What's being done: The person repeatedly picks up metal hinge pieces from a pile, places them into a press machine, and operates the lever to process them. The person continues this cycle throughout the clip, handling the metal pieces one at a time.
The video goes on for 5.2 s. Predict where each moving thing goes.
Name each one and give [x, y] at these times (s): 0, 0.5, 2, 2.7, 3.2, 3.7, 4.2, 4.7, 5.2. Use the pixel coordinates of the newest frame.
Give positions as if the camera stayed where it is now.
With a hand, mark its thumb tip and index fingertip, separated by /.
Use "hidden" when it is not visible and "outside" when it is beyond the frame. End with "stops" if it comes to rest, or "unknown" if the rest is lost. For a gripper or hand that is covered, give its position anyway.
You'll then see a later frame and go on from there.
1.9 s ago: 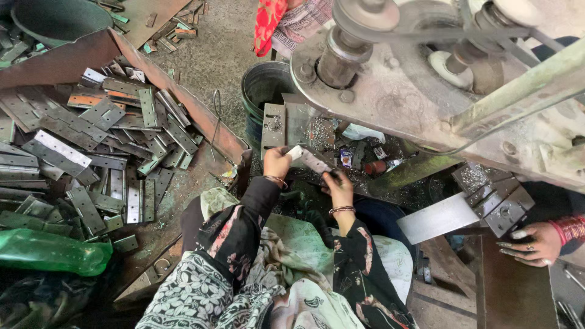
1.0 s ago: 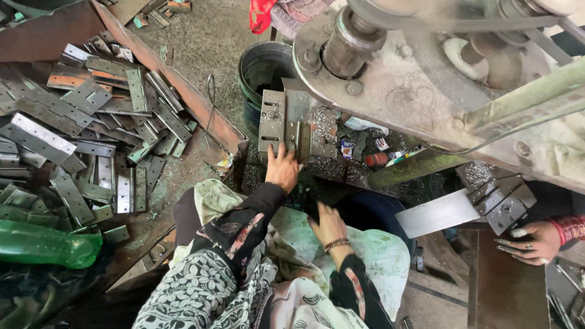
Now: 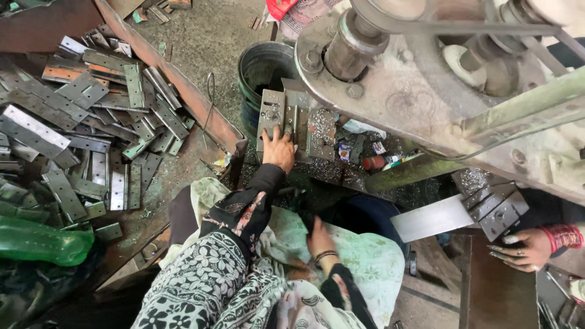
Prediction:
steel butt hinge: [296, 123] [298, 117] [300, 103] [296, 107] stops
steel butt hinge: [126, 186] [126, 186] [126, 186] [126, 186] [126, 186] [125, 176] [137, 175] [137, 176] [151, 152]
press lever with dark wrapped grip: [308, 221] [311, 216] [307, 221] [321, 208] [327, 204] [327, 208] [321, 211] [313, 211] [299, 212]
left hand: [291, 150]/[287, 148] [293, 141]/[290, 138] [294, 129]/[291, 125] [260, 127]/[253, 120] [147, 188]/[140, 184] [146, 183]/[144, 180] [158, 188]/[145, 179] [153, 184]/[130, 176] [149, 159]/[132, 132]
right hand: [306, 234]/[316, 210] [312, 235]/[321, 214] [304, 232]/[314, 215] [324, 224]/[331, 210] [333, 225]/[339, 210] [332, 228]/[338, 213] [327, 230]/[334, 214] [317, 233]/[326, 217] [302, 234]/[311, 218]

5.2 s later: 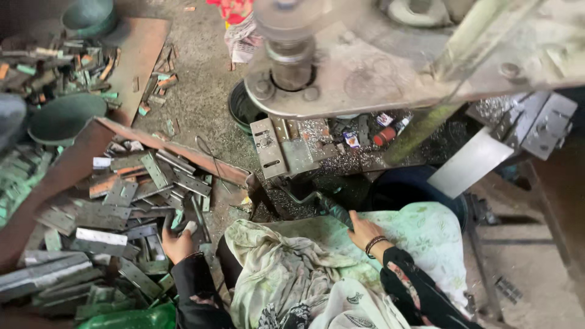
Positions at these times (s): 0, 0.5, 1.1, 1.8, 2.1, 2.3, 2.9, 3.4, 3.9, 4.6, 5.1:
steel butt hinge: [187, 218] [292, 160] [291, 153] [296, 143] [293, 135] [293, 134] [292, 124] [287, 116] [291, 125] [301, 165] [325, 148]
press lever with dark wrapped grip: [337, 212] [334, 213] [339, 210] [348, 213] [346, 220] [347, 219] [347, 219] [346, 221] [348, 210] [343, 205] [352, 214]
left hand: [191, 223]/[169, 208] [278, 161]/[265, 143] [297, 177]/[290, 165] [301, 169]/[299, 165] [304, 159]/[300, 155] [302, 157]/[298, 152] [299, 143]/[296, 144] [292, 134]/[290, 131] [297, 146]/[294, 143] [299, 175]/[298, 161] [293, 155]/[292, 143]
right hand: [349, 231]/[352, 213] [342, 231]/[345, 215] [342, 225]/[348, 209] [351, 227]/[356, 207] [347, 231]/[353, 208] [350, 230]/[356, 210] [351, 232]/[356, 211] [351, 227]/[357, 208] [359, 226]/[363, 210] [347, 210]/[354, 195] [342, 153]/[347, 146]

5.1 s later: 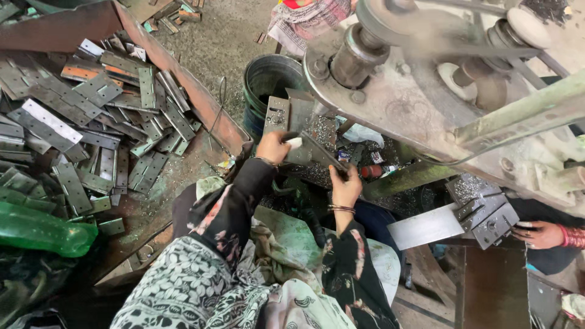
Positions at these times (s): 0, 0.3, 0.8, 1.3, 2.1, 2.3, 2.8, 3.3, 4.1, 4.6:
steel butt hinge: [324, 154] [297, 147] [299, 143] [299, 136] [303, 147] [298, 129] [302, 120] [301, 120] [300, 110] [300, 110]
left hand: [288, 146]/[291, 135] [296, 170]/[286, 157] [296, 168]/[287, 161] [297, 160]/[288, 153] [300, 147]/[291, 143] [296, 148]/[290, 141] [302, 140]/[296, 135] [299, 140]/[294, 137] [299, 126]/[295, 121] [299, 149]/[294, 144]
right hand: [332, 166]/[339, 163] [302, 179]/[301, 159] [303, 237]/[317, 221] [309, 238]/[320, 222] [309, 241]/[320, 224] [297, 239]/[311, 223] [306, 240]/[319, 221] [312, 238]/[323, 225] [306, 238]/[316, 224] [312, 236]/[321, 223]

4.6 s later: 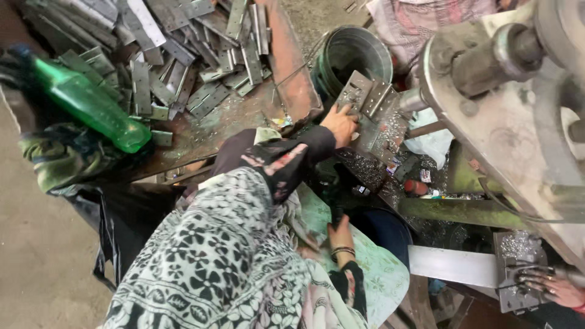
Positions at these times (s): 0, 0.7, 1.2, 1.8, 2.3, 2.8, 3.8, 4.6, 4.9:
steel butt hinge: [207, 99] [214, 95] [218, 101] [272, 83] [352, 128] [357, 133] [367, 117] [375, 107] [376, 101]
press lever with dark wrapped grip: [335, 210] [351, 210] [348, 208] [337, 200] [338, 207] [336, 208] [324, 212] [324, 212] [334, 212]
left hand: [355, 136]/[351, 129] [211, 101]/[207, 90] [220, 111]/[204, 90] [265, 94]/[258, 68] [335, 166]/[349, 153] [341, 159]/[339, 142] [352, 139]/[345, 131] [356, 131]/[354, 124] [363, 119]/[359, 113]
right hand: [329, 222]/[341, 214] [347, 229]/[359, 220] [345, 229]/[357, 220] [333, 222]/[346, 213] [328, 219]/[344, 210] [326, 221]/[342, 212] [318, 220]/[336, 210] [313, 220]/[330, 210] [325, 227]/[339, 218]

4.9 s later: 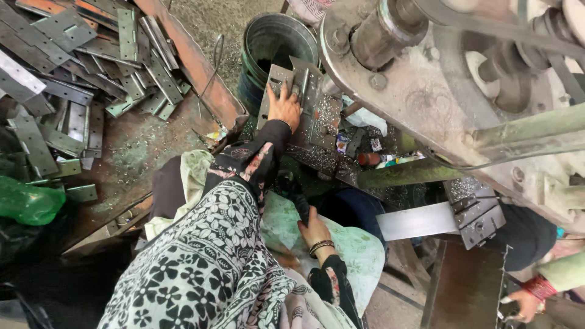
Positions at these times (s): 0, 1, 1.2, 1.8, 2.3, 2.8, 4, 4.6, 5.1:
steel butt hinge: [304, 89] [296, 130] [297, 132] [321, 146] [296, 136] [293, 121] [298, 105] [302, 96] [304, 87]
press lever with dark wrapped grip: [302, 206] [298, 201] [300, 201] [303, 211] [298, 208] [293, 205] [294, 205] [292, 208] [289, 206]
left hand: [300, 108]/[295, 102] [286, 158]/[284, 148] [281, 156]/[284, 145] [298, 137]/[302, 130] [286, 138]/[280, 123] [283, 146]/[279, 135] [288, 131]/[285, 122] [290, 115]/[289, 109] [296, 111]/[292, 103]
right hand: [298, 223]/[309, 209] [296, 218]/[308, 202] [297, 217]/[311, 202] [331, 159]/[338, 154] [296, 162]/[301, 140] [288, 221]/[302, 199] [291, 223]/[304, 205] [288, 221]/[301, 204] [282, 216]/[297, 199]

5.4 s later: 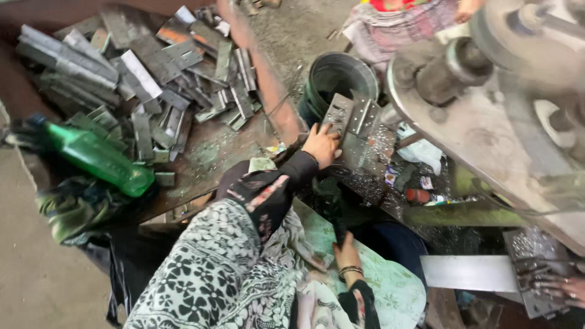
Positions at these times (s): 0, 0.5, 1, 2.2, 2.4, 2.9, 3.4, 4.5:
steel butt hinge: [177, 128] [177, 128] [167, 117] [290, 139] [341, 152] [347, 157] [349, 148] [354, 135]
press lever with dark wrapped grip: [339, 226] [351, 224] [356, 228] [336, 223] [336, 222] [335, 224] [337, 226] [329, 231]
left hand: [338, 152]/[335, 144] [202, 140]/[197, 131] [189, 123]/[186, 118] [278, 141]/[277, 111] [324, 149]/[325, 124] [328, 179]/[329, 167] [334, 162]/[332, 158] [336, 156]/[337, 149]
right hand: [333, 242]/[347, 230] [349, 246]/[361, 233] [354, 249]/[365, 237] [331, 242]/[344, 231] [330, 240]/[343, 229] [328, 240]/[343, 230] [330, 242]/[344, 234] [324, 242]/[339, 232]

